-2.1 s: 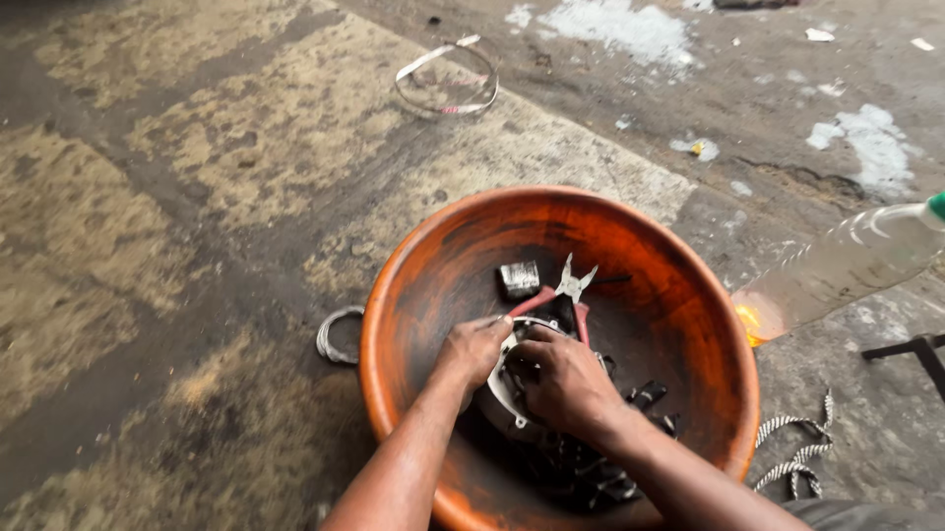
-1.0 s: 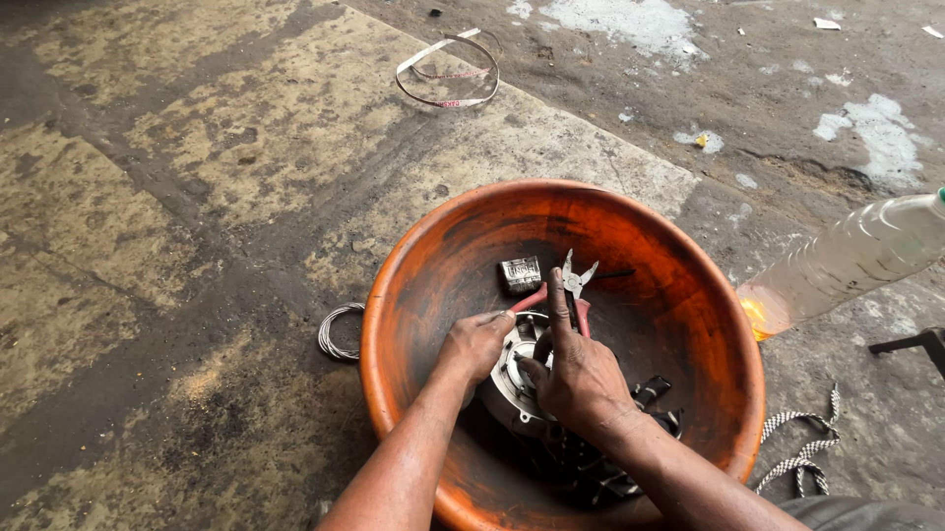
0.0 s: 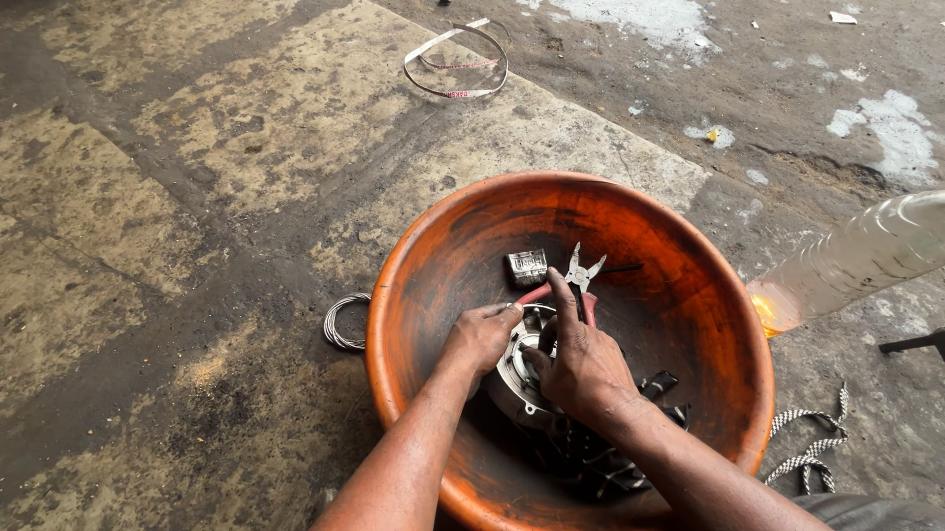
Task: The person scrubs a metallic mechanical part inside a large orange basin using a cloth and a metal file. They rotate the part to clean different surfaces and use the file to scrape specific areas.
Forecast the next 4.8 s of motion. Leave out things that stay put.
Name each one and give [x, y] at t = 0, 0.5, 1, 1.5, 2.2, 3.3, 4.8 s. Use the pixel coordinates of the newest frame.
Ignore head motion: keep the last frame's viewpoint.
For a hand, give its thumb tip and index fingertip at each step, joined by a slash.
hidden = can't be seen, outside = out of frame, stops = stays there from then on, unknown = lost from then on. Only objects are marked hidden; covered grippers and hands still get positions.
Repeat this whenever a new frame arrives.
small dark scrubbing cloth: [546, 341] [545, 340] [545, 339] [545, 339] [538, 351] [536, 384] [527, 365]
left hand: [520, 308]/[514, 310] [520, 307]/[515, 310] [518, 309]/[513, 312] [511, 316]/[517, 334] [506, 303]/[502, 322] stops
right hand: [533, 359]/[564, 267] [537, 359]/[548, 291] [532, 353]/[568, 259] [530, 356]/[564, 264] [546, 358]/[532, 330] [536, 394]/[530, 384] [534, 366]/[522, 359]

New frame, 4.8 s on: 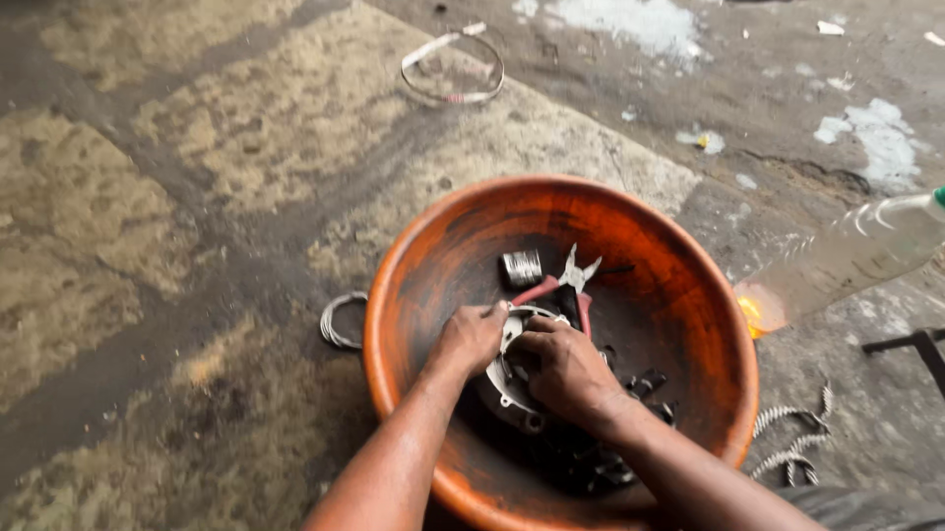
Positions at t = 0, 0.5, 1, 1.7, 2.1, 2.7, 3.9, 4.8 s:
small dark scrubbing cloth: [523, 360] [518, 375] [520, 374] [531, 388] [534, 380] [534, 375] [542, 351] [539, 348]
left hand: [503, 302]/[498, 318] [503, 294]/[495, 312] [504, 300]/[500, 314] [502, 297]/[499, 313] [504, 299]/[497, 315] [502, 301]/[496, 313] [492, 334]/[501, 317] [504, 312]/[494, 316]
right hand: [529, 361]/[517, 354] [526, 378]/[507, 364] [529, 381]/[521, 371] [549, 397]/[532, 385] [535, 391]/[526, 379] [537, 391]/[528, 380] [532, 359]/[537, 351] [542, 352]/[530, 328]

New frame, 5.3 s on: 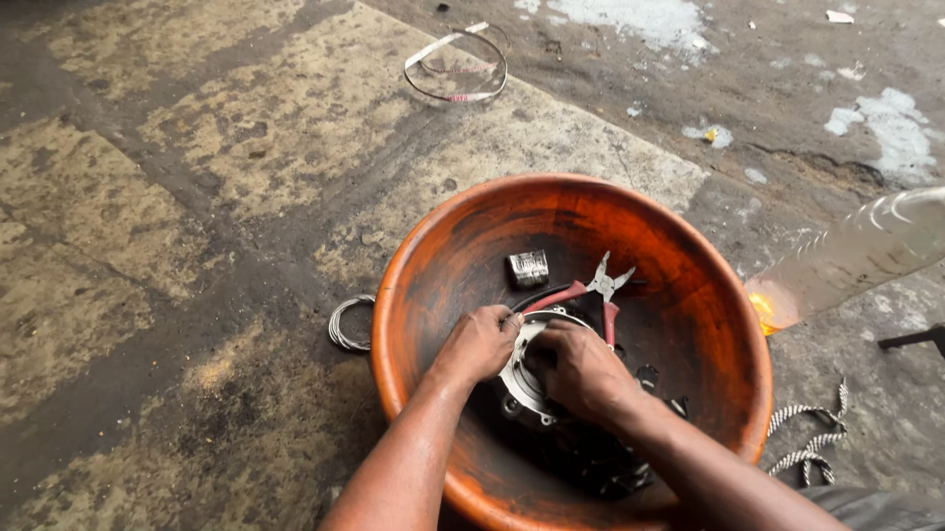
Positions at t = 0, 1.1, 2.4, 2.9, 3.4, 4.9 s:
right hand: [534, 362]/[531, 352] [552, 386]/[528, 376] [550, 382]/[551, 281] [558, 385]/[551, 279] [557, 383]/[552, 278] [558, 376]/[538, 354]

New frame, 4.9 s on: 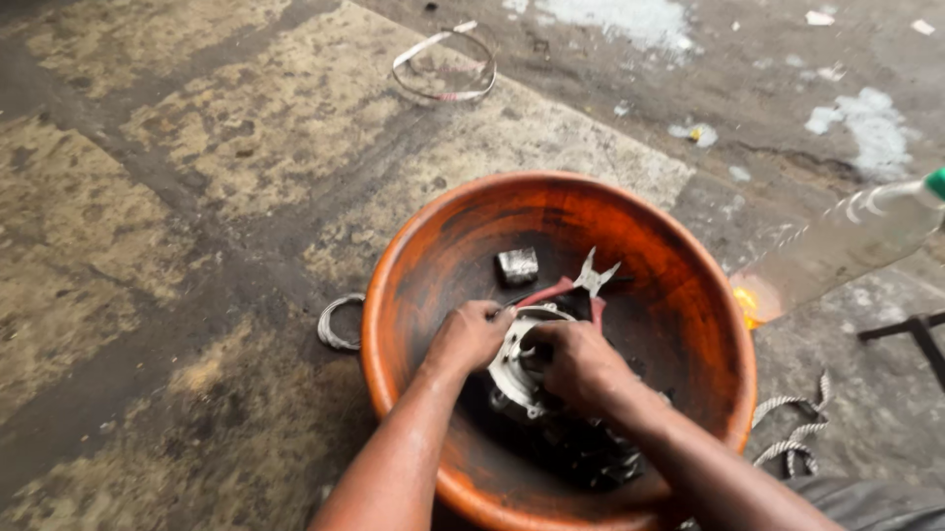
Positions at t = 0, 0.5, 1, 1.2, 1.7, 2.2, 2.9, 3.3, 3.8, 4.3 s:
small dark scrubbing cloth: [537, 354] [531, 357] [532, 380] [531, 374] [542, 378] [527, 358] [531, 349] [533, 361] [530, 368] [532, 372]
left hand: [514, 310]/[506, 317] [513, 310]/[502, 313] [514, 307]/[504, 312] [513, 325]/[505, 314] [510, 333]/[520, 308] [509, 332]/[524, 314] [506, 330]/[518, 296] [509, 330]/[519, 293] stops
right hand: [550, 370]/[530, 348] [542, 363]/[522, 344] [532, 353]/[531, 373] [541, 374]/[526, 367] [542, 386]/[540, 382] [531, 361]/[511, 342] [536, 352]/[518, 335] [533, 367]/[519, 361] [540, 373]/[520, 361] [539, 378]/[533, 374]

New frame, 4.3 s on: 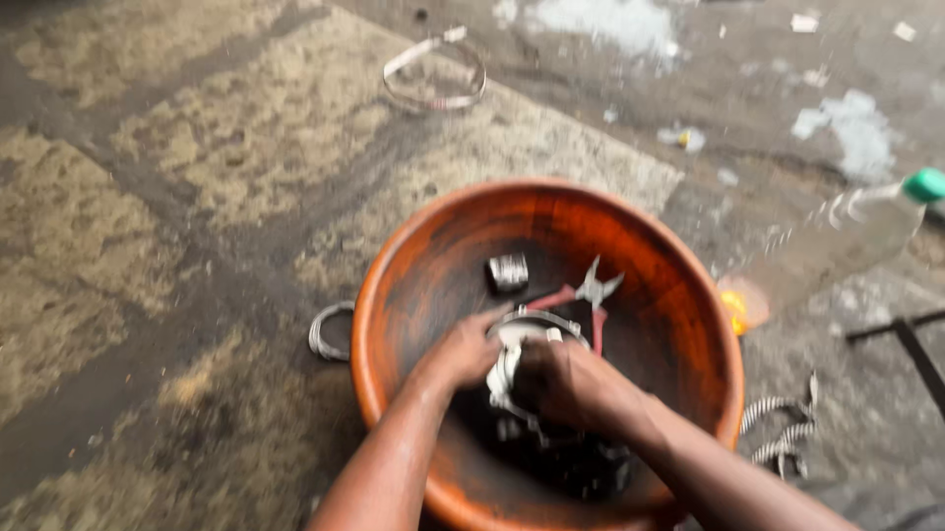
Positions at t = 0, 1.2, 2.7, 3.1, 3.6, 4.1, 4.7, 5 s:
small dark scrubbing cloth: [527, 381] [524, 362] [520, 363] [524, 357] [527, 373] stops
right hand: [535, 387]/[529, 383] [528, 366]/[519, 357] [520, 363]/[503, 352] [527, 356]/[516, 344] [541, 387]/[522, 377] [539, 380]/[515, 369] [539, 378]/[518, 365] [538, 367]/[509, 353]

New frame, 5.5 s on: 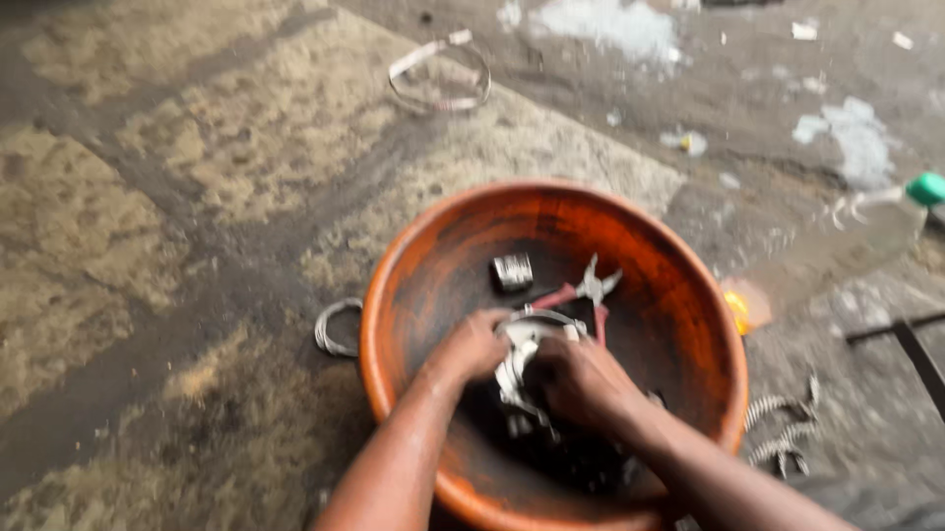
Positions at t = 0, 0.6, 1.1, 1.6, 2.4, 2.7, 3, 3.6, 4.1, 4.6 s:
small dark scrubbing cloth: [539, 372] [563, 385] [551, 377] [527, 370] [550, 379] [546, 378] [537, 372] [533, 364] [550, 372] [523, 365]
left hand: [513, 330]/[521, 313] [507, 328]/[515, 309] [502, 346]/[520, 324] [498, 335]/[509, 310] [492, 337]/[503, 306] [497, 337]/[507, 308] [494, 333]/[508, 306] [503, 329]/[511, 301] [498, 329]/[506, 298] [501, 331]/[510, 307]
right hand: [545, 380]/[537, 377] [569, 385]/[559, 386] [559, 388]/[546, 380] [534, 371]/[519, 361] [561, 391]/[544, 387] [553, 388]/[536, 369] [550, 383]/[533, 373] [530, 375]/[520, 367] [548, 378]/[545, 373] [532, 373]/[517, 357]

